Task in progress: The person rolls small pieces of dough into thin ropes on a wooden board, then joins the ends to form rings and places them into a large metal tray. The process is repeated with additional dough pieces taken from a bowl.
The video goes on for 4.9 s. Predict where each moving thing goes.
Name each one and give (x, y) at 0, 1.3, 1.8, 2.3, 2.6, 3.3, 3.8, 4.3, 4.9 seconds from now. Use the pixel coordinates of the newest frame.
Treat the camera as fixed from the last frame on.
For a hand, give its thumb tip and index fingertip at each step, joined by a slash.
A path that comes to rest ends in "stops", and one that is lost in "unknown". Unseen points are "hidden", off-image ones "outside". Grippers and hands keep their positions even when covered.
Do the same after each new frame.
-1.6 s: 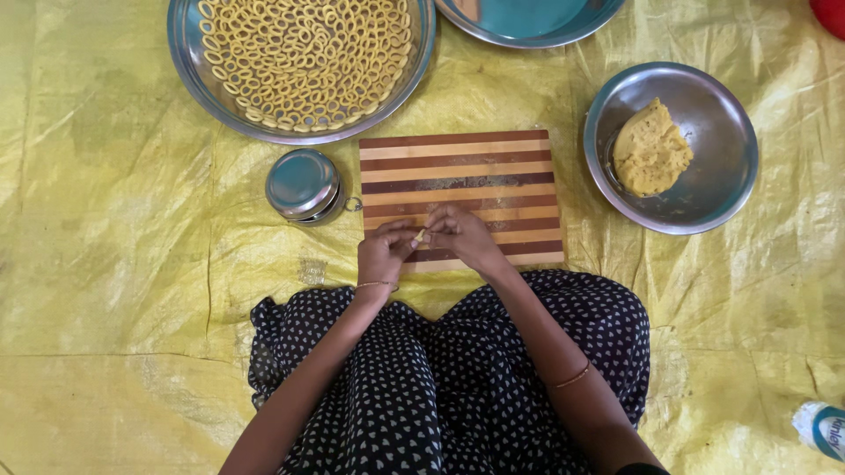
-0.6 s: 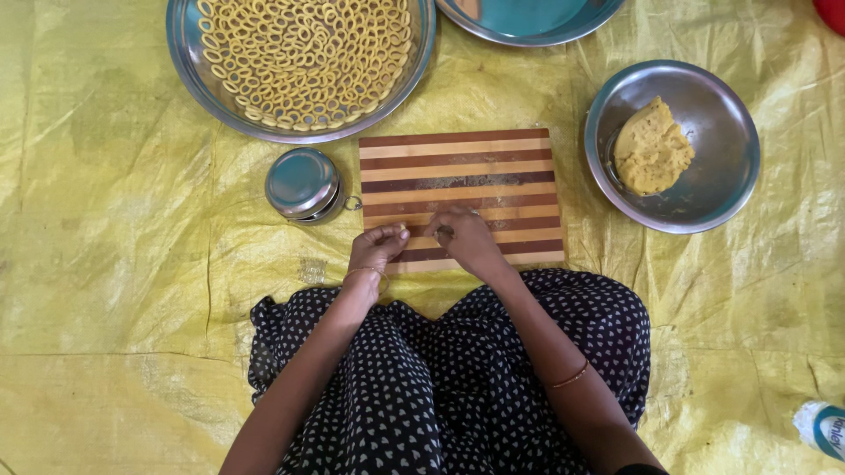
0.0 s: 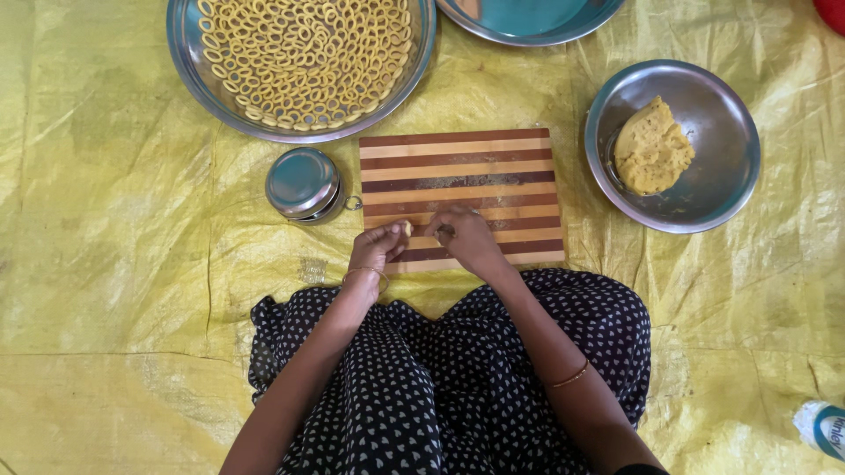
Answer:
large steel tray of dough rings: (301, 53) (301, 53) (301, 53) (301, 53) (301, 53) (301, 53) (301, 53) (298, 102) (295, 105)
small dough ring: (407, 228) (404, 234) (400, 230) (338, 203) (301, 186) (216, 148) (217, 152) (217, 152) hidden
left hand: (401, 225)/(408, 227) (399, 228)/(405, 230) (402, 236)/(404, 232) (225, 130)/(226, 124) (201, 134)/(213, 132) (205, 142)/(223, 132) (192, 137)/(201, 122) (185, 161)/(170, 152) (211, 161)/(205, 167)

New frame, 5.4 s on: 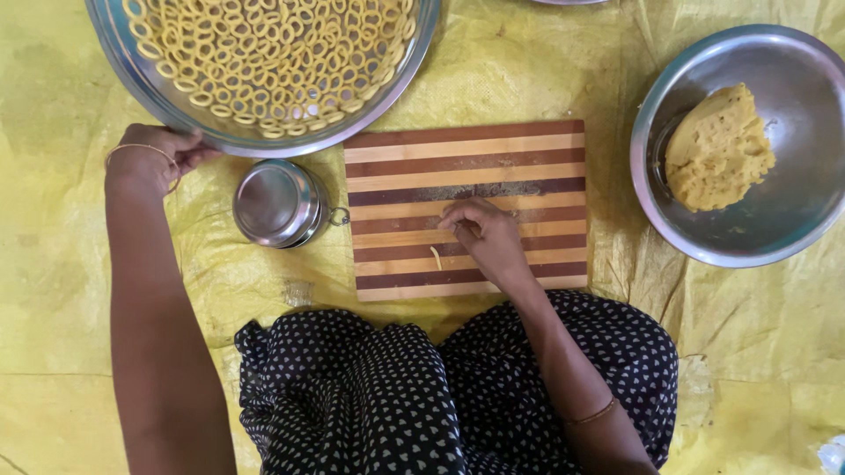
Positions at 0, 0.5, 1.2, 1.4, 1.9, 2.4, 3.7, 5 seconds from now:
large steel tray of dough rings: (264, 58) (254, 63) (244, 106) stops
left hand: (200, 133)/(200, 136) (201, 130)/(168, 125) (283, 168)/(270, 139) (328, 232)/(351, 189) (210, 289)/(283, 240) (484, 226)/(469, 152) (477, 162)/(464, 148) (475, 155)/(462, 143)
right hand: (450, 227)/(443, 224) (453, 230)/(444, 225) (493, 215)/(489, 217) (684, 174)/(689, 157) (778, 121)/outside (758, 106)/outside (843, 111)/outside outside

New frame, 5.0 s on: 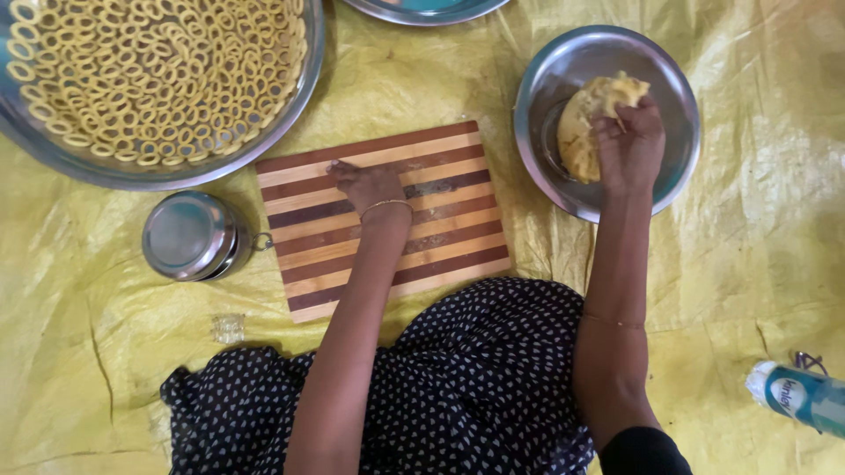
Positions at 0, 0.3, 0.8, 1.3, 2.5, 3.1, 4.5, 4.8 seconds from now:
long dough rope: (621, 92) (409, 168) (393, 211) (379, 249) hidden hidden (363, 203) (379, 283)
left hand: (373, 180)/(360, 173) (360, 194)/(353, 184) (295, 230)/(296, 214) (323, 247)/(326, 229) (407, 266)/(357, 239) (404, 214)/(357, 184) (387, 119)/(340, 92) (412, 270)/(364, 246)
right hand: (626, 104)/(634, 88) (430, 158)/(415, 147) (377, 265)/(349, 266) (394, 209)/(384, 210) (414, 165)/(403, 157) stops

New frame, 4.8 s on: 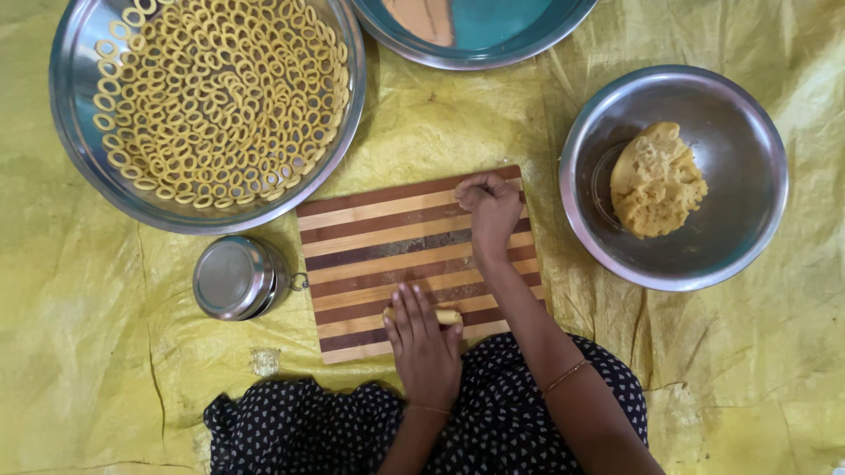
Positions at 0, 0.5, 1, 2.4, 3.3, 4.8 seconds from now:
long dough rope: (425, 317) (417, 249) (414, 312) (430, 327) (417, 284) (414, 310)
left hand: (460, 308)/(413, 276) (451, 181)/(402, 151) (394, 280)/(348, 252) (447, 317)/(404, 285) (425, 220)/(373, 193) (495, 288)/(454, 248)
right hand: (471, 194)/(463, 186) (468, 194)/(460, 185) (469, 195)/(462, 186) (467, 195)/(458, 185) (466, 198)/(457, 188) (495, 158)/(494, 143)

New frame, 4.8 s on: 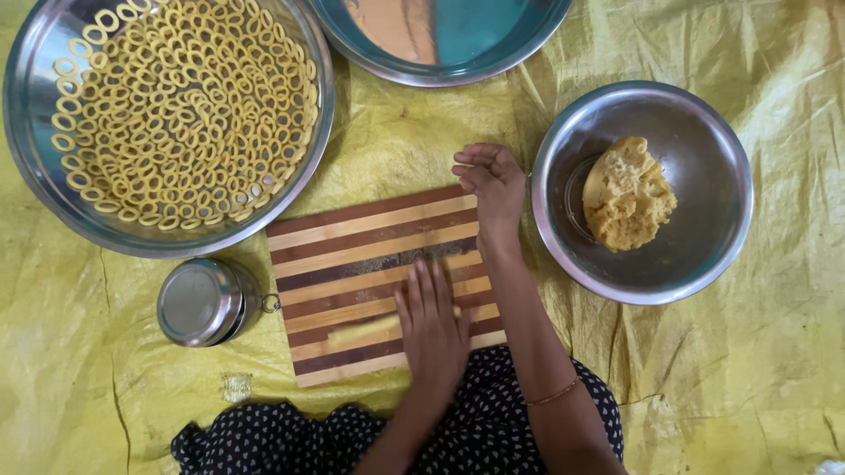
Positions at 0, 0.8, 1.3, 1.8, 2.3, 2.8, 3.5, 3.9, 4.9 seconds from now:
long dough rope: (393, 325) (391, 299) (394, 328) (380, 252) (391, 315) (385, 299) (381, 260) (385, 338) (371, 312)
left hand: (476, 299)/(433, 259) (469, 260)/(425, 222) (476, 315)/(430, 275) (441, 170)/(390, 139) (468, 285)/(422, 251) (461, 261)/(416, 226) (455, 208)/(405, 173) (474, 325)/(428, 288) (473, 273)/(433, 234)

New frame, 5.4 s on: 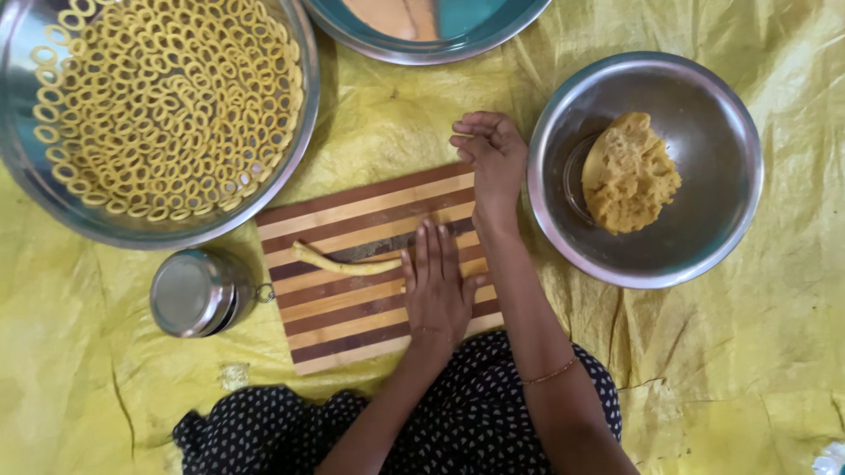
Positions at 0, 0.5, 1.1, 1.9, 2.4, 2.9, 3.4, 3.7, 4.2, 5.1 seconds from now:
long dough rope: (363, 269) (344, 268) (321, 269) (449, 239) (455, 249) (467, 258) stops
short dough rope: hidden (433, 323) (312, 292) (370, 273) (368, 285) (367, 297) (366, 310) (370, 312) (376, 316) (392, 300)
left hand: (476, 273)/(440, 227) (420, 314)/(425, 305) (307, 306)/(300, 295) (364, 282)/(363, 266) (372, 278)/(379, 264) (383, 217)/(324, 189) (426, 299)/(377, 264) (391, 216)/(341, 188) (441, 315)/(397, 279) (393, 303)/(342, 281)
right hand: (471, 136)/(470, 121) (463, 142)/(461, 127) (333, 275)/(329, 252) (444, 210)/(455, 210) (436, 189)/(445, 182) (437, 146)/(448, 140) (435, 143)/(442, 137) (435, 144)/(441, 137) (432, 146)/(437, 140) (431, 145)/(435, 141)

